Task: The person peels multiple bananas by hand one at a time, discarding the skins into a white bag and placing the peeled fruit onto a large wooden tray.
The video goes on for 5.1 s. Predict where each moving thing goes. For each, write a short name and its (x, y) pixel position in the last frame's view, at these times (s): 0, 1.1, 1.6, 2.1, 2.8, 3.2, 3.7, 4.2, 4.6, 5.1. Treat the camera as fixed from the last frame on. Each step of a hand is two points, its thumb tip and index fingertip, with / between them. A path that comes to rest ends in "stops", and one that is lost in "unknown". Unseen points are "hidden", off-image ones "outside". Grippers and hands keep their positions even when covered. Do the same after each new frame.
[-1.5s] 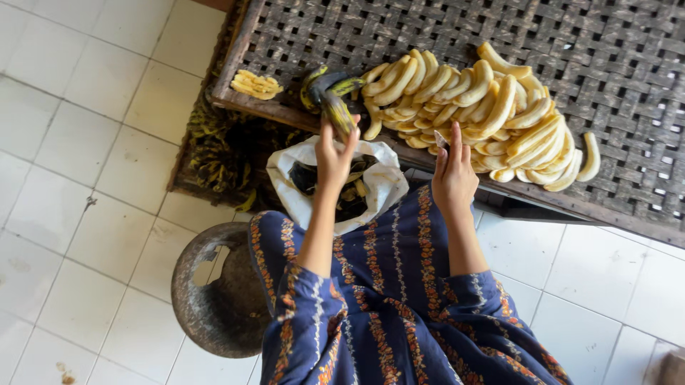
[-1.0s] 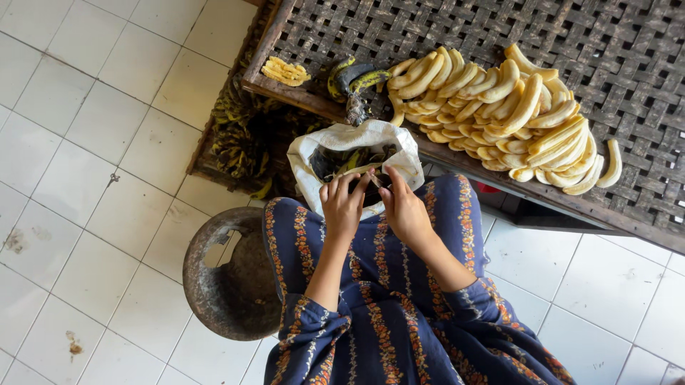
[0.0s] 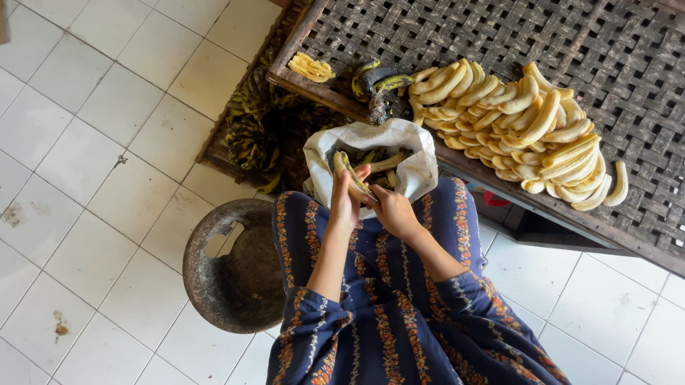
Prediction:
small knife with teal handle: (371, 196) hidden (420, 223) (426, 231) (502, 156) (534, 123) (477, 147) (468, 162) (461, 161) (463, 114)
banana: (351, 179) (352, 192) (398, 185) (406, 196) (437, 156) (552, 104) (535, 97) stops
banana: (359, 79) (359, 79) (359, 79) (359, 79) (359, 79) (359, 79) (359, 79) (359, 79) (370, 79) (384, 78)
dark banana stalk: (378, 109) (378, 109) (378, 109) (378, 109) (378, 109) (378, 109) (378, 109) (378, 109) (378, 109) (412, 74)
left hand: (348, 173)/(348, 157) (338, 169)/(348, 172) (352, 175)/(346, 162) (390, 188)/(391, 185) (345, 169)/(332, 161) (369, 135)/(364, 116) (397, 86)/(400, 67) (388, 91)/(391, 70) (372, 84)/(364, 70) (377, 60)/(365, 53)
right hand: (366, 198)/(371, 189) (369, 218)/(375, 182) (395, 201)/(403, 191) (399, 211)/(408, 205) (441, 169)/(453, 161) (526, 130)/(553, 112) (474, 146)/(494, 116) (444, 148)/(465, 120) (446, 147)/(455, 128) (435, 113)/(449, 92)

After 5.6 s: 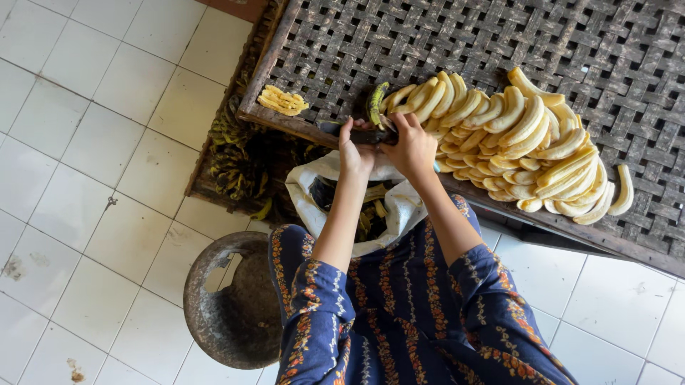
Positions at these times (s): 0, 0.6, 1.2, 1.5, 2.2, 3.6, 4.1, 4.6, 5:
small knife with teal handle: (415, 150) (405, 171) (394, 193) (388, 204) (400, 243) (388, 229) (396, 220) (375, 251) (428, 239)
banana: (359, 134) (338, 160) (311, 216) (326, 211) (361, 225) (354, 235) (346, 241) (354, 244) (333, 244)
dark banana stalk: (391, 130) (403, 121) (437, 154) (361, 212) hidden hidden hidden hidden hidden
left hand: (349, 120)/(356, 125) (357, 158)/(348, 161) (317, 209)/(318, 194) (343, 214)/(327, 201) (369, 226)/(370, 215) (362, 235)/(345, 198) (334, 216)/(348, 204) (336, 215)/(355, 212) (320, 217)/(332, 210)
right hand: (382, 146)/(392, 118) (396, 132)/(417, 115) (423, 143)/(442, 134) (370, 215)/(376, 177) (382, 201)/(380, 208) (378, 214)/(372, 219) (384, 213)/(389, 206) (364, 258)/(363, 253) (386, 236)/(407, 231)

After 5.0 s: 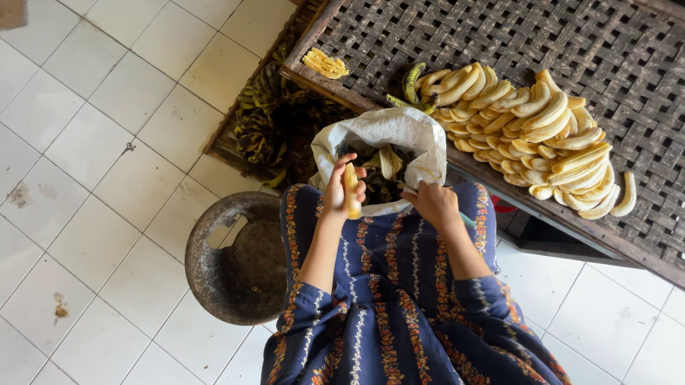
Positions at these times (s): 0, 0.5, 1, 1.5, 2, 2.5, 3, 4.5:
small knife with teal handle: (437, 203) (371, 211) (375, 216) (382, 209) (414, 191) (447, 193) (487, 116) (378, 223)
banana: (351, 190) (351, 190) (356, 195) (364, 202) (366, 207) (425, 160) (494, 83) hidden
banana: (405, 105) (405, 105) (405, 105) (405, 105) (405, 105) (405, 105) (400, 106) (375, 199)
left hand: (342, 165)/(353, 161) (332, 171)/(342, 164) (335, 175)/(344, 171) (351, 178)/(359, 179) (359, 182)/(371, 179) (383, 155)/(379, 145) (423, 120)/(413, 109) (368, 182)/(380, 183)
right hand: (399, 194)/(417, 195) (377, 217)/(366, 199) (373, 218)/(368, 194) (376, 210)/(369, 184) (388, 176)/(390, 160) (437, 168)/(434, 161) (473, 115)/(484, 93) (383, 229)/(383, 217)

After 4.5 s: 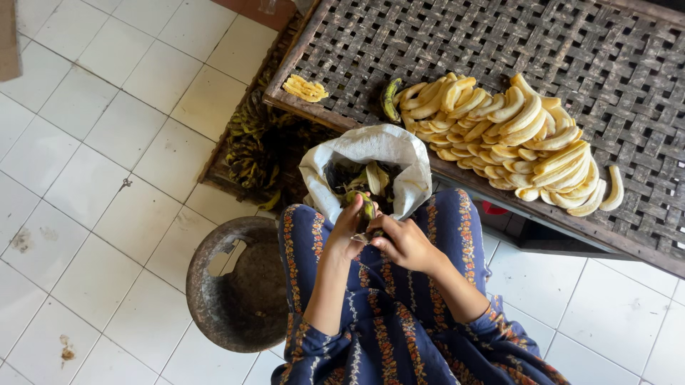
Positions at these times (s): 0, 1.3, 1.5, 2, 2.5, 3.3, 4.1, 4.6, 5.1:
small knife with teal handle: (369, 235) (379, 216) (390, 220) (398, 212) (399, 198) (389, 199) (366, 241) (378, 229) (413, 204)
banana: (365, 212) (359, 196) (359, 197) (367, 213) (368, 228) (342, 220) (343, 221) (362, 229) (365, 221)
left hand: (356, 195)/(369, 196) (349, 196)/(366, 193) (351, 195)/(366, 195) (363, 214)/(356, 186) (363, 214)/(367, 191) (338, 192)/(350, 182) (321, 197)/(331, 197) (347, 204)/(355, 204) (356, 203)/(368, 197)
right hand: (374, 241)/(374, 229) (363, 215)/(372, 199) (365, 219)/(376, 210) (386, 196)/(379, 204) (391, 194)/(375, 196) (382, 202)/(384, 184) (366, 246)/(357, 222) (377, 233)/(366, 207) (394, 190)/(395, 167)

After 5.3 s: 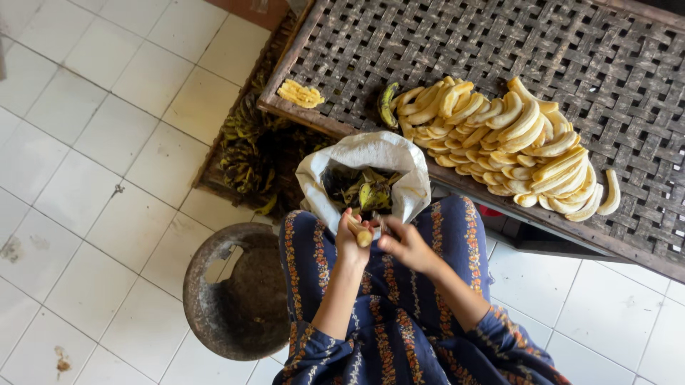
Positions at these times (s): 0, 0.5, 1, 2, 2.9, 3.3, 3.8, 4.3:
small knife with teal handle: (383, 230) (470, 116) (444, 145) (383, 197) (411, 207) (367, 218) (401, 212) (409, 209)
banana: (359, 230) (488, 96) hidden hidden hidden hidden hidden hidden
banana: (386, 105) (386, 105) (381, 88) (370, 195) (314, 193) (344, 201) (369, 207) (367, 226)
left hand: (347, 209)/(353, 207) (383, 118)/(362, 97) (384, 103)/(365, 86) (381, 199)/(363, 184) (312, 199)/(311, 188) (323, 195)/(337, 187) (362, 212)/(355, 185) (368, 221)/(367, 193)
right hand: (379, 234)/(375, 217) (465, 119)/(479, 105) (447, 149)/(454, 130) (389, 205)/(391, 177) (412, 172)/(402, 186) (359, 223)/(363, 207) (397, 184)/(389, 195) (409, 189)/(395, 195)

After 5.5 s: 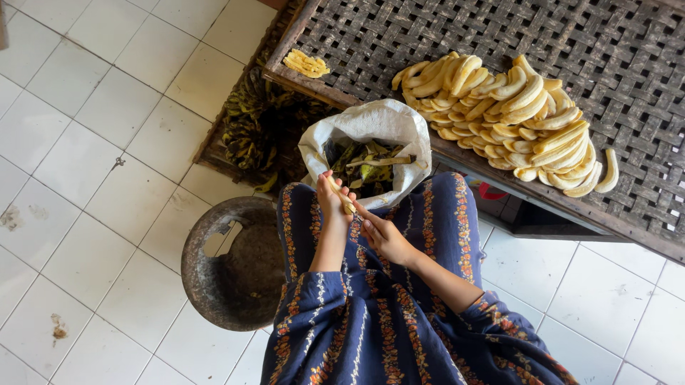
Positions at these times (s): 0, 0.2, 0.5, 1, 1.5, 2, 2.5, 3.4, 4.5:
small knife with teal handle: (360, 218) (359, 220) (361, 221) (409, 191) (459, 159) (598, 205) (622, 161) (622, 183) (623, 216)
banana: (340, 198) (341, 201) (342, 201) (361, 216) (355, 220) (345, 219) (353, 196) (354, 206) (370, 189)
left hand: (320, 177)/(330, 173) (321, 179)/(332, 180) (322, 184)/(332, 182) (345, 190)/(358, 190) (360, 195)/(364, 191) (349, 203)/(351, 193) (354, 182)/(357, 172) (354, 194)/(358, 180) (372, 177)/(375, 159)
right hand: (365, 223)/(356, 201) (365, 223)/(353, 205) (364, 224)/(355, 201) (370, 219)/(362, 192) (452, 173)/(473, 153) (592, 216)/(606, 206) (613, 170)/(629, 165) (611, 192)/(634, 188) (635, 205)/(641, 202)

